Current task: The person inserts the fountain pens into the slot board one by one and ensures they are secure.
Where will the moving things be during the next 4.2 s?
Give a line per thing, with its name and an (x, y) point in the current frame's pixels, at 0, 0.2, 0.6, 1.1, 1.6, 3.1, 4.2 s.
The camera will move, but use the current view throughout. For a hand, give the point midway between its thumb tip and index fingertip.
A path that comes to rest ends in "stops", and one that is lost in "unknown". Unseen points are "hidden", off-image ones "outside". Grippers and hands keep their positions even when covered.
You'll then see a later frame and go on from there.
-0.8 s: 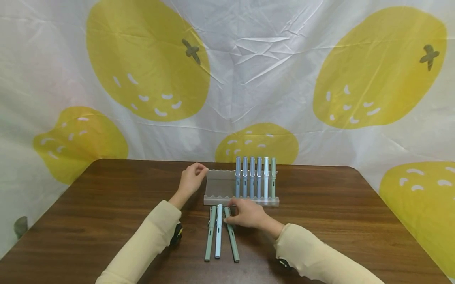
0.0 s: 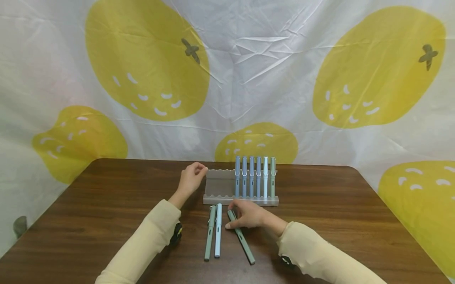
green fountain pen: (242, 237) (243, 238) (245, 239) (244, 235) (241, 221) (239, 179) (233, 178)
right hand: (231, 214) (230, 215) (231, 214) (232, 207) (236, 191) (242, 156) (238, 160)

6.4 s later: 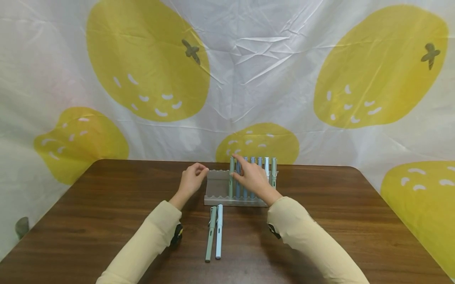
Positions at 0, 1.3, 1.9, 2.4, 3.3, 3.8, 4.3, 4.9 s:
light blue fountain pen: (220, 231) (220, 231) (220, 231) (220, 231) (220, 233) (229, 235) (232, 234) (233, 223)
right hand: (234, 163) (234, 182) (230, 201) (224, 206) (219, 210) (225, 211) (226, 209) (229, 197)

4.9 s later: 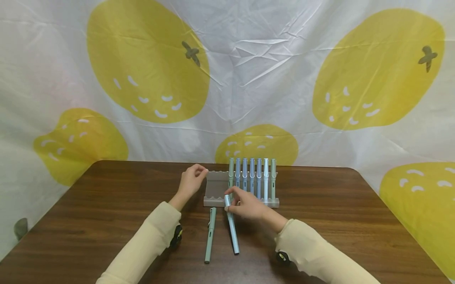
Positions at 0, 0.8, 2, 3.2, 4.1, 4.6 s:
light blue fountain pen: (232, 224) (229, 197) (227, 176) (225, 180) stops
right hand: (228, 198) (227, 174) (230, 158) (227, 164) stops

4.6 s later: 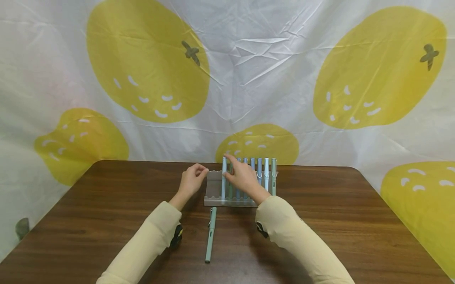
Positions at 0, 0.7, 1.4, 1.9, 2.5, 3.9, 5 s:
green fountain pen: (211, 234) (211, 234) (211, 234) (211, 234) (211, 235) (223, 238) (220, 215)
right hand: (226, 162) (225, 163) (227, 184) (222, 200) (216, 207) (220, 211) (221, 187)

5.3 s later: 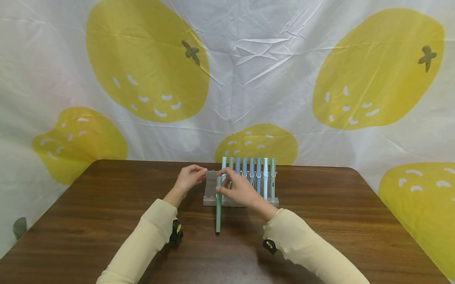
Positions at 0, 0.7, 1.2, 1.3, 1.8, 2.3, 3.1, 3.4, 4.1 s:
green fountain pen: (218, 205) (220, 188) (220, 178) stops
right hand: (220, 179) (222, 166) (223, 160) (223, 159) (224, 161) (221, 163) stops

